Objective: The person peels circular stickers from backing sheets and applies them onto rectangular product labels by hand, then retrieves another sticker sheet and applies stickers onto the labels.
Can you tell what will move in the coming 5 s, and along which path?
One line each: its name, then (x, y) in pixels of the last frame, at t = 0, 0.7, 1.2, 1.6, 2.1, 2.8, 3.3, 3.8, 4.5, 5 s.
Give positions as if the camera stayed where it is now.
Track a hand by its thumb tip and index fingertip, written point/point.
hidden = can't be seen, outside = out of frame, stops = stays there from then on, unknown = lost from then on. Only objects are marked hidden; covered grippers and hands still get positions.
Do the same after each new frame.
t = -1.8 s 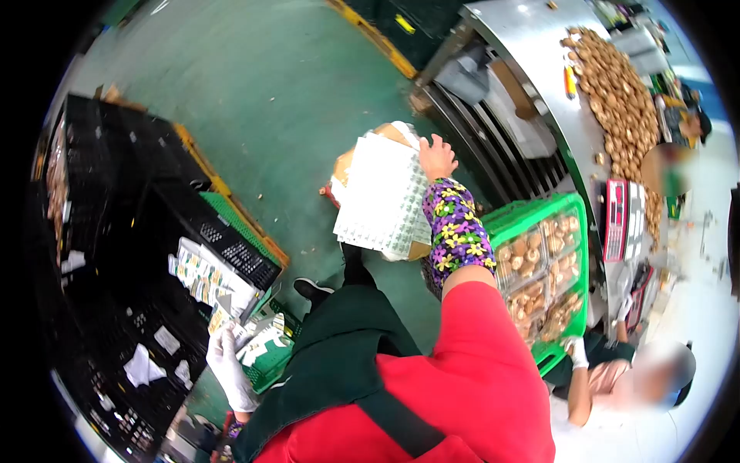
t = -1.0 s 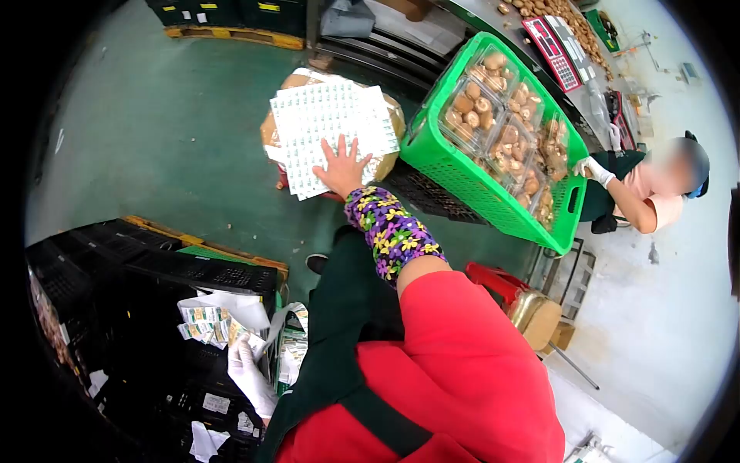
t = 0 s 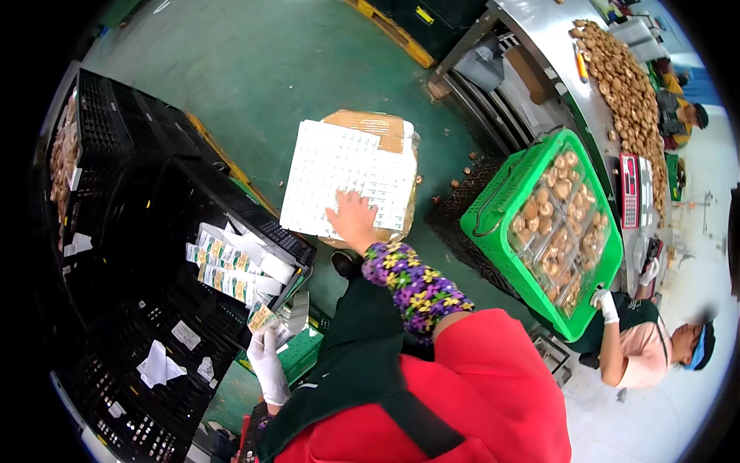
white sheet of round green stickers: (328, 179) (330, 179) (325, 189) (323, 191) (345, 202) (350, 201) (352, 202) (265, 294) (218, 407) (198, 415)
strip of rectangular green and yellow product labels: (260, 315) (259, 290) (267, 294) (259, 297) (247, 297) (246, 282) (248, 285) (185, 290) (183, 398) (166, 417)
left hand: (270, 329)/(275, 325) (265, 306)/(272, 301) (272, 305)/(279, 301) (268, 308)/(274, 303) (257, 305)/(264, 300) (256, 290)/(263, 284) (260, 291)/(268, 287) (232, 298)/(219, 281) (204, 404)/(203, 395) (180, 423)/(173, 406)
right hand: (329, 209)/(341, 188) (371, 145)/(377, 142) (367, 156)/(369, 153) (366, 158)/(369, 155) (376, 153)/(376, 152) (383, 157)/(390, 148) (384, 145)/(387, 151) (265, 265)/(271, 258) (199, 392)/(202, 380) (171, 391)/(189, 392)

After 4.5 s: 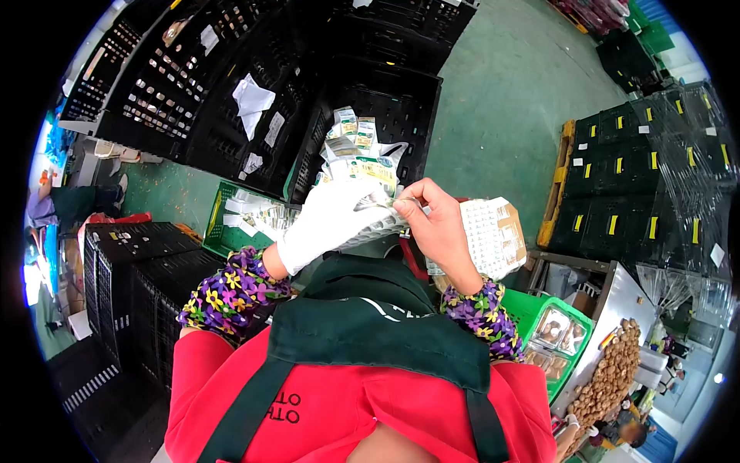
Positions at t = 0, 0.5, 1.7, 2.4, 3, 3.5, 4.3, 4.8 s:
white sheet of round green stickers: (376, 222) (350, 197) (358, 223) (373, 243) (375, 245) (367, 224) (363, 228) (373, 236)
strip of rectangular green and yellow product labels: (361, 174) (276, 137) (326, 171) (352, 172) (353, 195) (337, 186) (336, 183) (362, 166)
left hand: (384, 207)/(380, 202) (283, 162)/(300, 148) (331, 212)/(340, 196) (363, 250)/(374, 235) (365, 245)/(377, 229) (357, 230)/(363, 214) (356, 228)/(361, 213) (363, 247)/(367, 236)
right hand: (397, 201)/(406, 201) (430, 178)/(420, 196) (456, 147)/(450, 152) (390, 113)/(388, 119) (359, 142)/(361, 149) (374, 186)/(390, 181) (359, 192)/(357, 177) (377, 115)/(370, 127)

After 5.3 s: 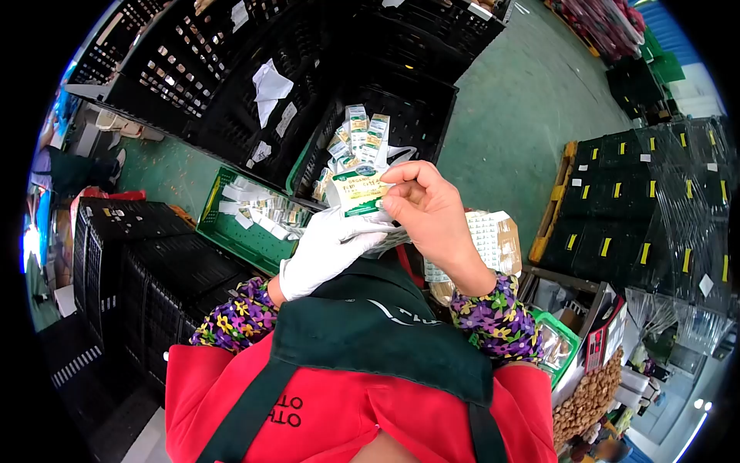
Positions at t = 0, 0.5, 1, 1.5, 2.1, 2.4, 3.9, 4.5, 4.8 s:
strip of rectangular green and yellow product labels: (361, 192) (365, 194) (372, 188) (375, 192) (357, 183) (363, 178) (376, 204) (379, 201) (384, 199)
left hand: (379, 240)/(386, 221) (379, 240)/(389, 227) (383, 236)/(392, 222) (386, 247)/(397, 233) (375, 223)/(382, 208) (379, 213)/(381, 204) (380, 251)/(392, 236) (387, 251)/(402, 237) (391, 253)/(404, 239)
right hand: (387, 202)/(384, 181) (384, 199)/(377, 178) (404, 202)/(406, 189) (399, 202)/(408, 200) (419, 195)/(430, 196) (401, 206)/(411, 208) (403, 209)/(412, 197) (401, 215)/(417, 199) (386, 212)/(395, 209)

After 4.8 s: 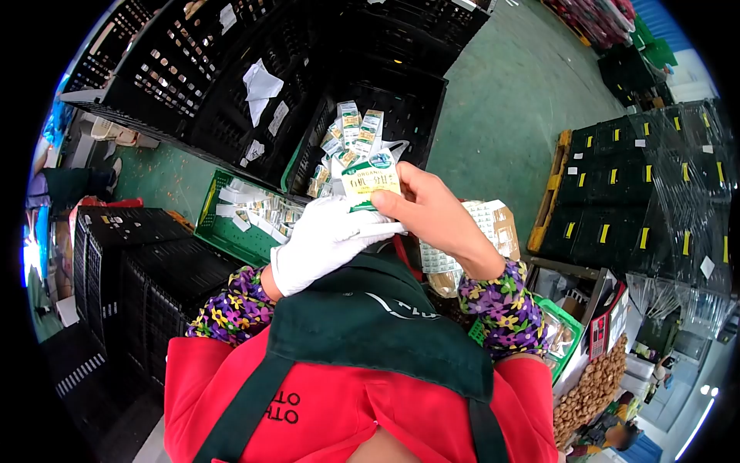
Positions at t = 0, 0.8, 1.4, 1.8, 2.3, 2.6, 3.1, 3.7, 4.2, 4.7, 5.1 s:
white sheet of round green stickers: (384, 235) (382, 197) (385, 206) (390, 202) (389, 217) (406, 249) (388, 223) (397, 251) (392, 235) (404, 250) (395, 239)
strip of rectangular green and yellow product labels: (371, 183) (346, 144) (356, 155) (369, 158) (364, 158) (405, 160) (359, 175) (399, 153) (362, 179) (393, 164) (368, 185)
left hand: (380, 236)/(393, 221) (347, 159)/(340, 127) (351, 176)/(354, 171) (367, 188)/(372, 182) (364, 186)/(366, 181) (394, 237)/(394, 234) (382, 216)/(380, 206) (391, 246)/(388, 238) (388, 227)/(388, 211) (392, 252)/(391, 242) (386, 234)/(385, 221)
right hand: (373, 195)/(383, 193) (432, 195)/(437, 189) (432, 195)/(439, 201) (423, 200)/(421, 183) (449, 166)/(447, 169) (432, 88)/(427, 95) (392, 179)/(395, 189) (417, 124)/(409, 126) (386, 185)/(388, 171) (414, 135)/(412, 154) (401, 180)/(408, 154)

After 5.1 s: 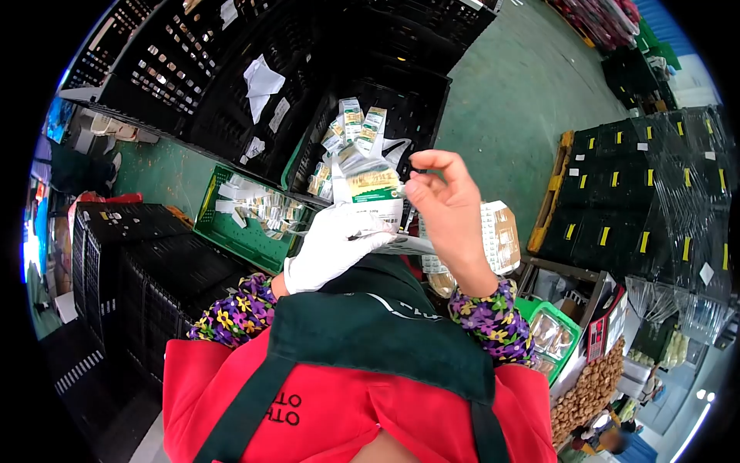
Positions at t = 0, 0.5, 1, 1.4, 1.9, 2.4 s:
white sheet of round green stickers: (399, 244) (392, 233) (385, 221) (385, 224) (375, 223) (401, 267)
strip of rectangular green and yellow product labels: (372, 189) (371, 188) (359, 152) (351, 161) (363, 161) (413, 158)
left hand: (390, 239)/(389, 225) (392, 245)/(392, 234) (362, 185)/(369, 172) (356, 185)/(357, 182) (363, 188)/(367, 186) (397, 243)/(397, 239)
right hand: (407, 185)/(414, 157) (394, 193)/(396, 169) (421, 212)/(428, 211) (418, 214)/(426, 212) (394, 218)/(399, 218) (458, 104)/(455, 113)

